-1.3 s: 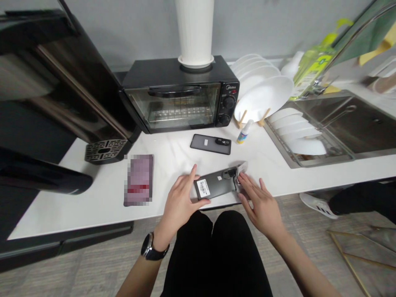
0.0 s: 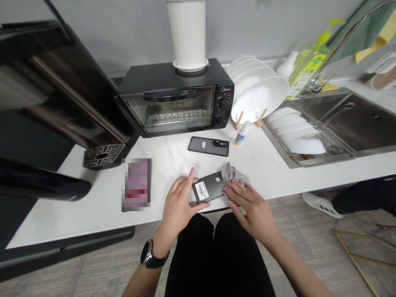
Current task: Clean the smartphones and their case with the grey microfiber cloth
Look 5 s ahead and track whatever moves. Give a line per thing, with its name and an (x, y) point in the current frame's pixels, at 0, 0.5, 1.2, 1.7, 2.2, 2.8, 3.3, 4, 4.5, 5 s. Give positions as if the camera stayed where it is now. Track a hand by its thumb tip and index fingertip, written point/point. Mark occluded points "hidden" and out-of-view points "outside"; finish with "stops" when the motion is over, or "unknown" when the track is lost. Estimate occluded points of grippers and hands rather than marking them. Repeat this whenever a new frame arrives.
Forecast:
grey microfiber cloth: (234, 177) (200, 187) (218, 185) (202, 185) (203, 180) (204, 177) (226, 170) (200, 176) (228, 168) (239, 171)
left hand: (206, 203)/(194, 167) (198, 196)/(191, 167) (204, 199)/(193, 168) (201, 197)/(193, 169) (199, 197)/(195, 170) (197, 198)/(194, 170) (201, 198)/(192, 169) (193, 194)/(193, 170) (203, 198)/(194, 168) (205, 199)/(194, 168)
right hand: (231, 202)/(222, 189) (197, 216)/(189, 196) (218, 212)/(210, 192) (197, 218)/(192, 196) (192, 206)/(192, 183) (190, 206)/(191, 183) (202, 193)/(208, 170) (186, 202)/(189, 173) (212, 186)/(218, 161) (225, 192)/(231, 166)

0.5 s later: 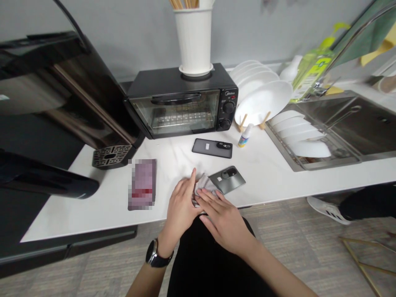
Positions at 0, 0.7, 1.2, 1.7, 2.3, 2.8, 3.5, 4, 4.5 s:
grey microfiber cloth: (204, 188) (222, 187) (206, 187) (206, 181) (207, 179) (230, 172) (204, 177) (232, 169) (242, 173)
left hand: (201, 198)/(195, 168) (207, 200)/(197, 169) (204, 198)/(197, 170) (203, 198)/(199, 171) (200, 199)/(198, 171) (204, 199)/(196, 170) (196, 195)/(197, 171) (206, 199)/(198, 170) (209, 200)/(199, 169)
right hand: (200, 217)/(193, 197) (221, 214)/(214, 193) (200, 219)/(196, 196) (195, 206)/(195, 184) (194, 206)/(195, 184) (205, 194)/(212, 172) (190, 202)/(193, 174) (215, 188)/(222, 163) (228, 193)/(234, 168)

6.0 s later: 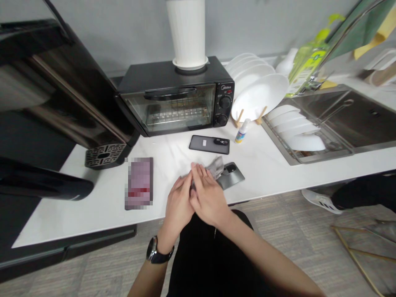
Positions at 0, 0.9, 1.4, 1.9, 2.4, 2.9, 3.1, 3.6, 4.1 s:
grey microfiber cloth: (212, 170) (207, 177) (208, 172) (242, 167) (246, 175) (218, 186) (250, 172) (236, 180) (212, 187)
left hand: (197, 191)/(194, 168) (195, 194)/(193, 168) (198, 195)/(197, 168) (208, 198)/(198, 168) (209, 199)/(198, 167) (206, 198)/(198, 169) (209, 198)/(200, 167) (209, 198)/(201, 168) (201, 196)/(198, 167)
right hand: (198, 189)/(198, 164) (193, 211)/(192, 185) (200, 194)/(200, 171) (231, 186)/(226, 166) (239, 199)/(230, 177) (219, 215)/(205, 193) (240, 189)/(235, 168) (235, 205)/(221, 184) (211, 216)/(197, 194)

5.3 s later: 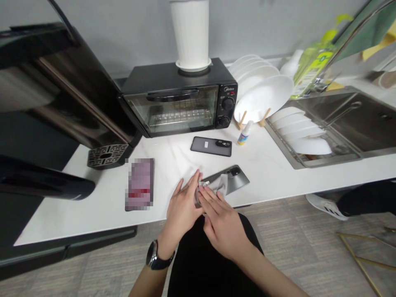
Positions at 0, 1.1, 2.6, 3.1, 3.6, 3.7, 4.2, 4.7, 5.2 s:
grey microfiber cloth: (213, 187) (212, 181) (212, 189) (196, 197) (191, 201) (218, 188) (205, 195) (198, 196) (197, 192)
left hand: (202, 199)/(200, 170) (198, 198)/(200, 169) (202, 196)/(209, 191) (202, 195)/(206, 196) (203, 194)/(205, 194) (205, 193)/(204, 197) stops
right hand: (208, 219)/(197, 195) (203, 205)/(196, 181) (213, 196)/(214, 177) (203, 200)/(202, 183) (199, 207)/(197, 187) (221, 193)/(220, 177) (206, 204)/(206, 182) (201, 211)/(201, 184) (197, 206)/(195, 184)

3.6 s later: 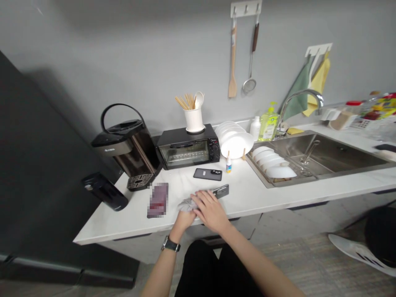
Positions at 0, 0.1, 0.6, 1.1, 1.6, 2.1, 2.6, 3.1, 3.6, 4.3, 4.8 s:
grey microfiber cloth: (190, 204) (208, 196) (199, 201) (195, 202) (195, 200) (194, 201) (191, 203) (198, 198) (217, 192) (204, 194) (217, 187)
right hand: (195, 209)/(194, 195) (209, 199)/(209, 189) (200, 207)/(201, 193) (197, 212)/(197, 194) (194, 209)/(194, 195) (199, 203)/(195, 194) (193, 200)/(192, 196) (201, 192)/(204, 196) (217, 184)/(221, 191) (204, 186)/(209, 192) (218, 181)/(221, 187)

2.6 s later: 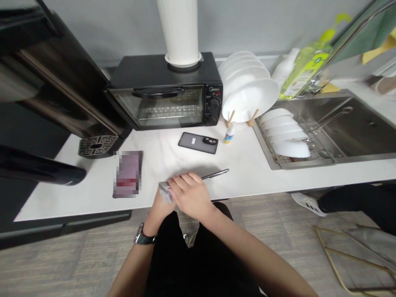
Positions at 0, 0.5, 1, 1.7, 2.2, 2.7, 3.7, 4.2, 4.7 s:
silver smartphone with barcode sticker: (204, 177) (206, 177) (198, 178) (198, 174) (200, 176) (199, 178) (202, 174) (195, 178) (198, 178)
grey microfiber cloth: (170, 191) (181, 183) (208, 174) (190, 175) (209, 167) (200, 173) (178, 176) (219, 168) (208, 170)
left hand: (180, 188)/(182, 193) (184, 186)/(181, 193) (189, 185)/(183, 193) (186, 184)/(180, 195) (188, 184)/(183, 192) (187, 185)/(182, 193) (183, 184)/(180, 192) (186, 184)/(180, 193) (188, 185)/(177, 194)
right hand: (172, 188)/(172, 180) (185, 177)/(189, 178) (209, 166)/(214, 173) (191, 166)/(197, 172) (211, 161)/(214, 167) (202, 174)/(202, 167) (179, 178)/(182, 175) (198, 168)/(198, 173) (212, 164)/(212, 171)

